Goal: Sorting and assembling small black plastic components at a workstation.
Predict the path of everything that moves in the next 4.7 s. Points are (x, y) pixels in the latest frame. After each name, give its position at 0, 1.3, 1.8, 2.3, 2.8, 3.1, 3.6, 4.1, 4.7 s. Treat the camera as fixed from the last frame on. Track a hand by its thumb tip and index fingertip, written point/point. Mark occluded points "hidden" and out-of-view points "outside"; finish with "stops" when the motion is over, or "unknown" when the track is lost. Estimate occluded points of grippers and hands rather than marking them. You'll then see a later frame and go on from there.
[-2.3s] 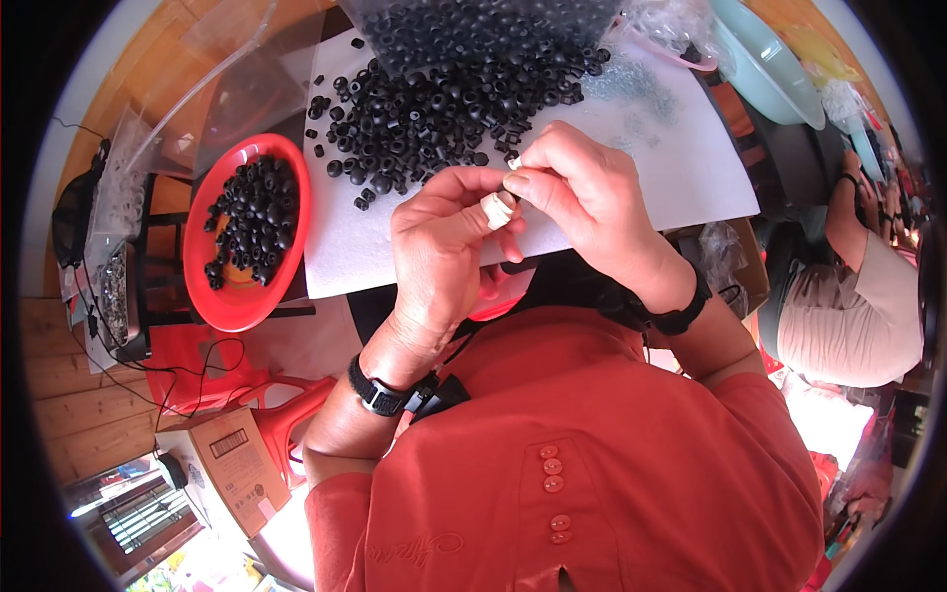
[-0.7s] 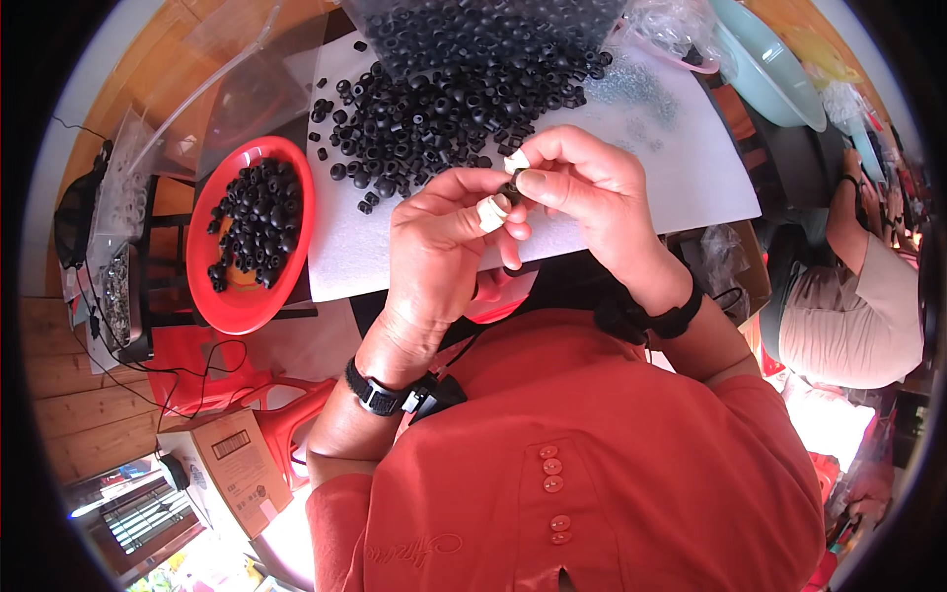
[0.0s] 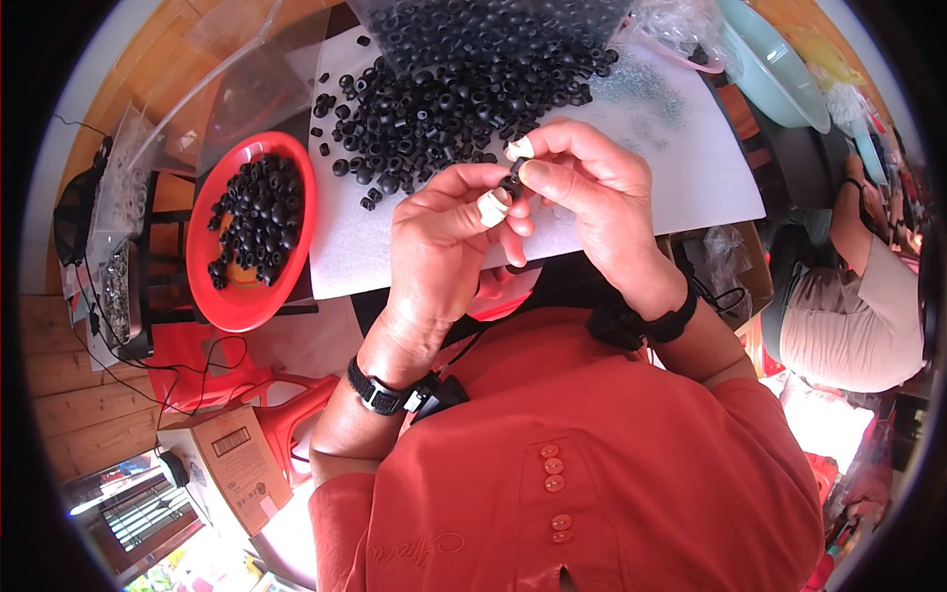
black round plastic cord-lock shell: (509, 186) (507, 185) (511, 189) (517, 193) (520, 196) (532, 207) (258, 202) hidden hidden
left hand: (498, 189)/(508, 174) (492, 181)/(508, 169) (509, 192)/(512, 181) (516, 193)/(515, 185) (511, 189)/(518, 187) (524, 200)/(532, 209) (256, 215)/(255, 204) (424, 135)/(421, 118) (501, 102)/(496, 94)
right hand: (526, 170)/(521, 163) (525, 167)/(519, 163) (525, 179)/(530, 179) (540, 187)/(540, 179) (525, 207)/(539, 194) (529, 211)/(556, 197) (574, 158)/(577, 127) (598, 149)/(593, 131) (571, 145)/(565, 138)

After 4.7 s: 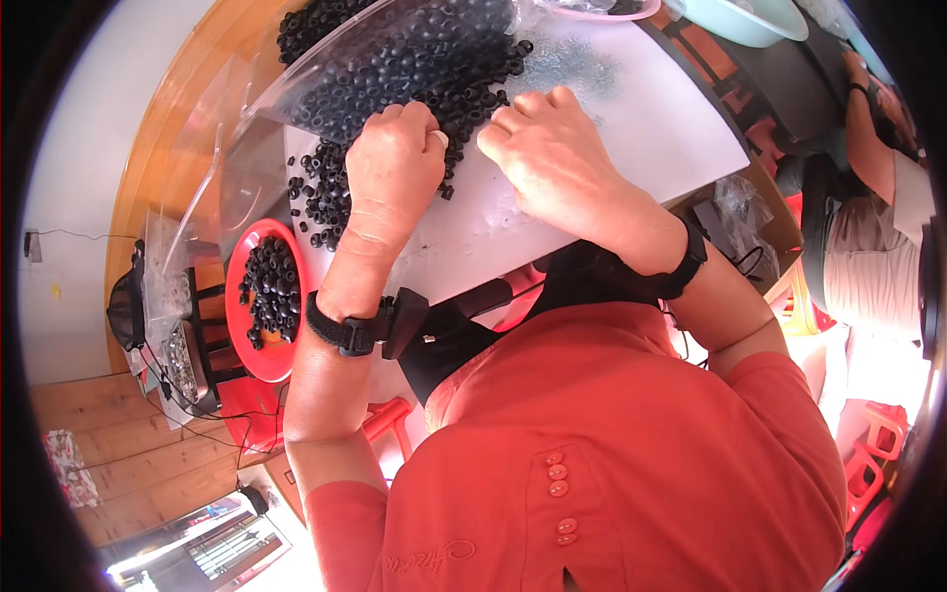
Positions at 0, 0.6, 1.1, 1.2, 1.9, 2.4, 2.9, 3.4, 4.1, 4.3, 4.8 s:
black round plastic cord-lock shell: hidden hidden hidden hidden (480, 223) (455, 222) (450, 224) (458, 218) (453, 232) (449, 232) (437, 242)
left hand: (432, 137)/(426, 132) (431, 146)/(435, 130) (478, 153)/(480, 142) (466, 200)/(467, 189) (472, 233)/(469, 216) (453, 232)/(457, 220) (434, 229)/(446, 215) (445, 220)/(460, 202) (445, 232)/(455, 216) (437, 233)/(450, 217) (426, 244)/(440, 227)
right hand: (507, 156)/(500, 151) (514, 149)/(495, 143) (543, 146)/(535, 127) (526, 177)/(509, 161) (525, 186)/(518, 188) (530, 216)/(533, 214) (529, 221)/(528, 220) (472, 202)/(453, 187) (443, 220)/(435, 201) (444, 215)/(433, 193) (431, 220)/(428, 209)

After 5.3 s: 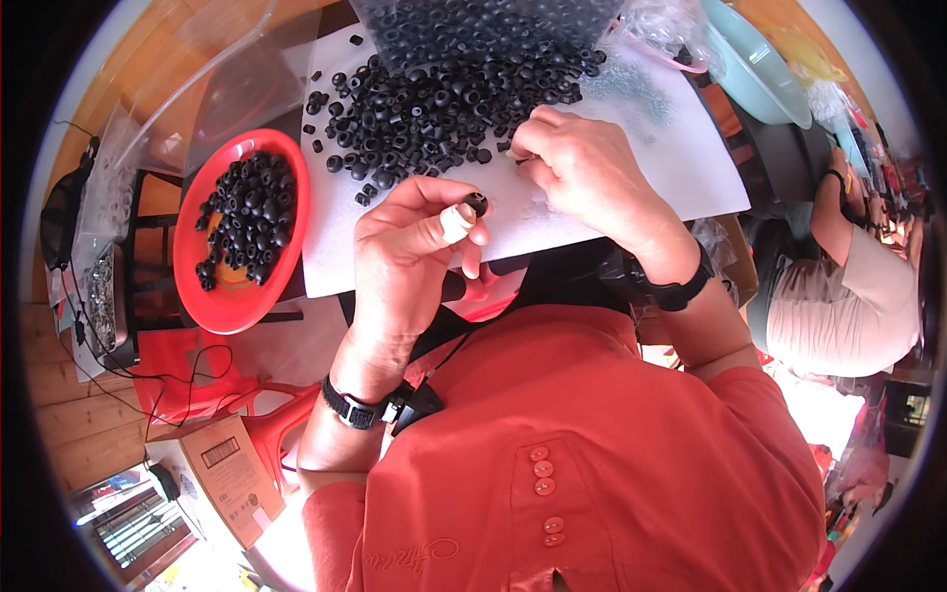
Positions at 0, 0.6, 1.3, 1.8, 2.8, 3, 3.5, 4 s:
black round plastic cord-lock shell: (475, 204) (474, 188) (458, 158) (467, 128) (498, 172) (495, 180) (483, 188) (481, 187)
small black plastic plunger: hidden (517, 154) (509, 179) (455, 217) (501, 153) (501, 161) (488, 173) (492, 172)
left hand: (461, 204)/(472, 197) (462, 192)/(476, 171) (451, 164)/(462, 144) (457, 133)/(462, 114) (493, 175)/(500, 162) (494, 180)/(496, 169) (476, 187)/(480, 175) (475, 188)/(479, 174)
right hand: (537, 161)/(529, 155) (538, 161)/(532, 146) (509, 186)/(509, 180) (469, 231)/(472, 226) (509, 152)/(503, 148) (509, 160)/(504, 155) (498, 176)/(493, 165) (502, 176)/(503, 167)

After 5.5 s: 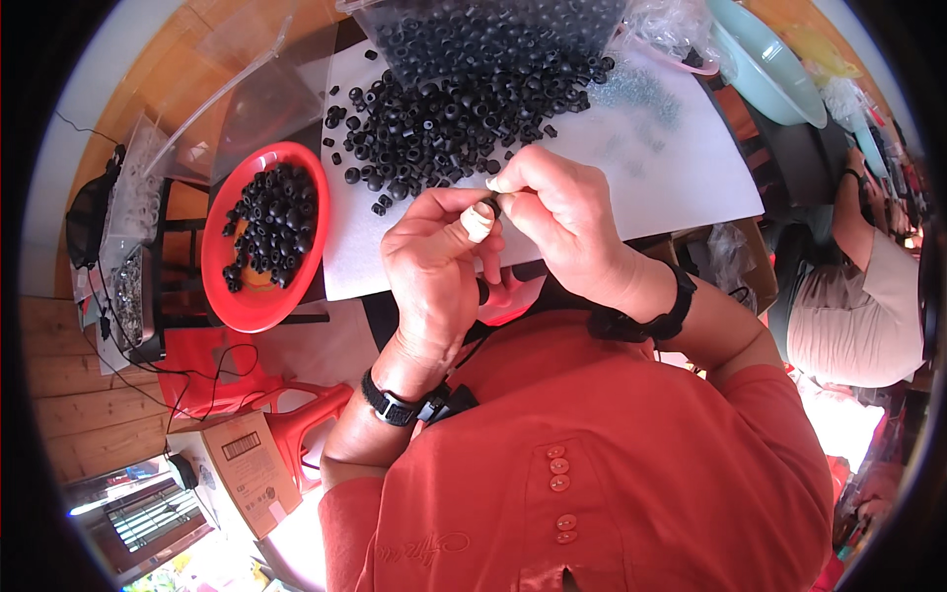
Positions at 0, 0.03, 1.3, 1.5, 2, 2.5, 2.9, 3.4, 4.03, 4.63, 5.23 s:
black round plastic cord-lock shell: (488, 207) (489, 208) (277, 210) hidden hidden hidden hidden hidden hidden hidden hidden
tiny tangled metal springs: hidden hidden hidden hidden hidden (613, 144) (607, 150) (598, 158) (606, 145) (602, 143) (612, 137)
left hand: (478, 201)/(482, 198) (479, 202)/(482, 199) (276, 218)/(270, 206) (269, 211)/(254, 197) (541, 173)/(547, 123) (520, 200)/(524, 166) (557, 199)/(572, 178) (577, 165)/(586, 147) (594, 156)/(592, 144) (594, 148)/(583, 142) (609, 136)/(597, 131)
right hand: (513, 202)/(514, 194) (514, 203)/(515, 194) (588, 142)/(593, 109) (641, 128)/(648, 113) (622, 147)/(613, 133) (622, 137)/(621, 114) (618, 136)/(617, 110) (616, 147)/(613, 118) (617, 126)/(618, 101) (610, 136)/(617, 114) (627, 131)/(627, 106)

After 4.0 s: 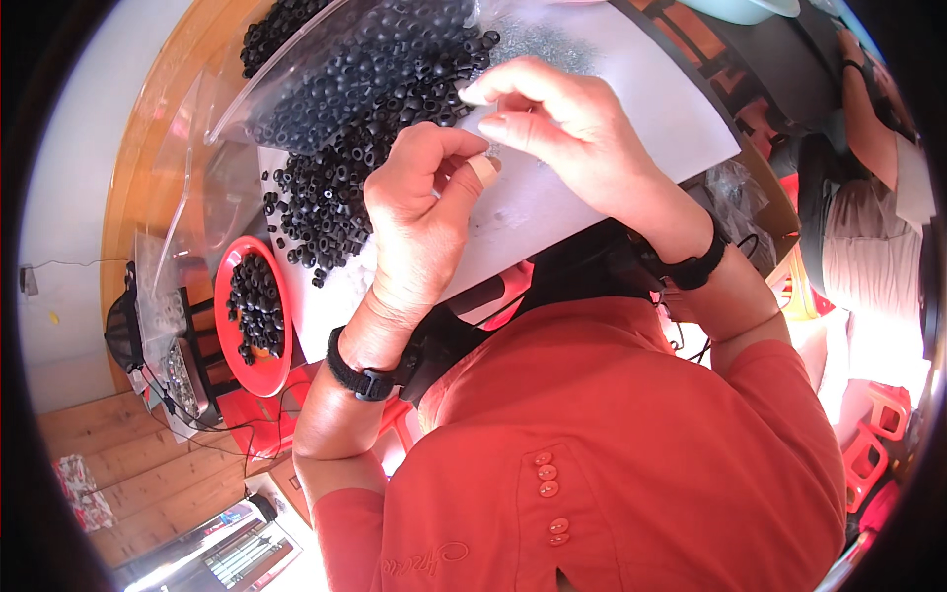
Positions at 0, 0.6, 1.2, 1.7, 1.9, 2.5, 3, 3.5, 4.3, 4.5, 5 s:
tiny tangled metal springs: (490, 148) (484, 147) (489, 139) (490, 140) (490, 153) (476, 169) (479, 178) (472, 172) (435, 211) (453, 223) (474, 184)
left hand: (485, 164)/(477, 151) (480, 156)/(472, 150) (481, 142)/(478, 134) (480, 147)/(494, 154) (488, 162)/(492, 163) (470, 192)/(464, 187) (468, 176)/(474, 181) (472, 189)/(476, 187) (418, 218)/(439, 220) (391, 219)/(399, 220) (420, 145)/(421, 133)
right hand: (494, 122)/(478, 95) (490, 136)/(479, 113) (504, 124)/(488, 98) (507, 126)/(487, 103) (507, 136)/(492, 107) (498, 160)/(494, 128) (495, 146)/(471, 126) (478, 155)/(477, 149) (446, 217)/(448, 208) (460, 231)/(469, 213) (485, 190)/(490, 172)

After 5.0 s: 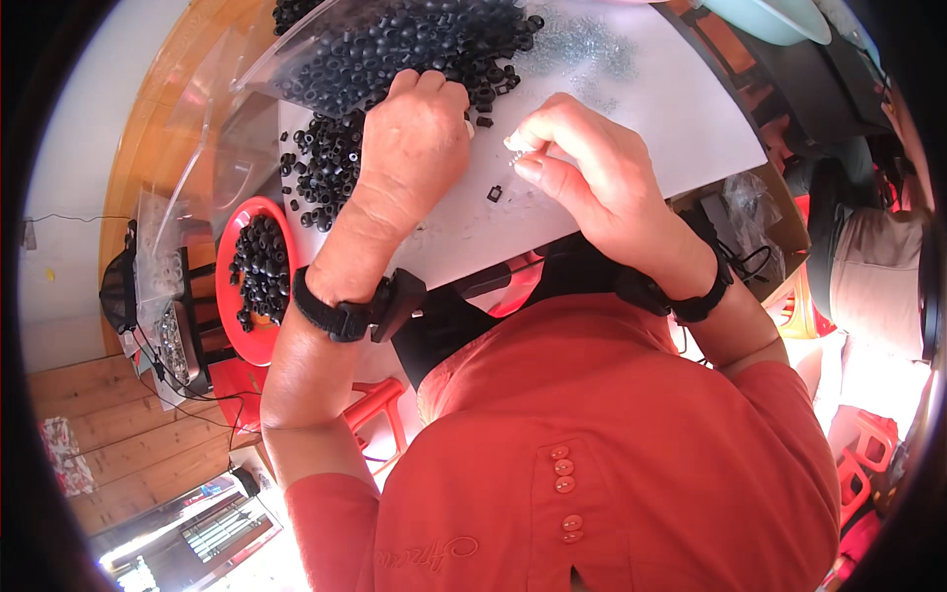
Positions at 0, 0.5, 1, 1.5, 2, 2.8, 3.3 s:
tiny tangled metal springs: (515, 158) (511, 170) (499, 187) (463, 197) hidden hidden hidden
black round plastic cord-lock shell: hidden (454, 207) (451, 206) (466, 205) (423, 204) (403, 164) (407, 150)
small black plastic plunger: (494, 194) (494, 194) (494, 194) (494, 194) (494, 194) (434, 246) (429, 260)
left hand: (454, 118)/(456, 107) (452, 218)/(448, 205) (443, 210)/(443, 193) (447, 207)/(468, 187) (408, 215)/(422, 191) (386, 177)/(402, 144) (388, 164)/(403, 129)
right hand: (525, 166)/(533, 148) (519, 173)/(528, 161) (505, 190)/(514, 176) (473, 201)/(476, 195) (524, 148)/(512, 136) (440, 247)/(426, 239) (436, 258)/(426, 246)

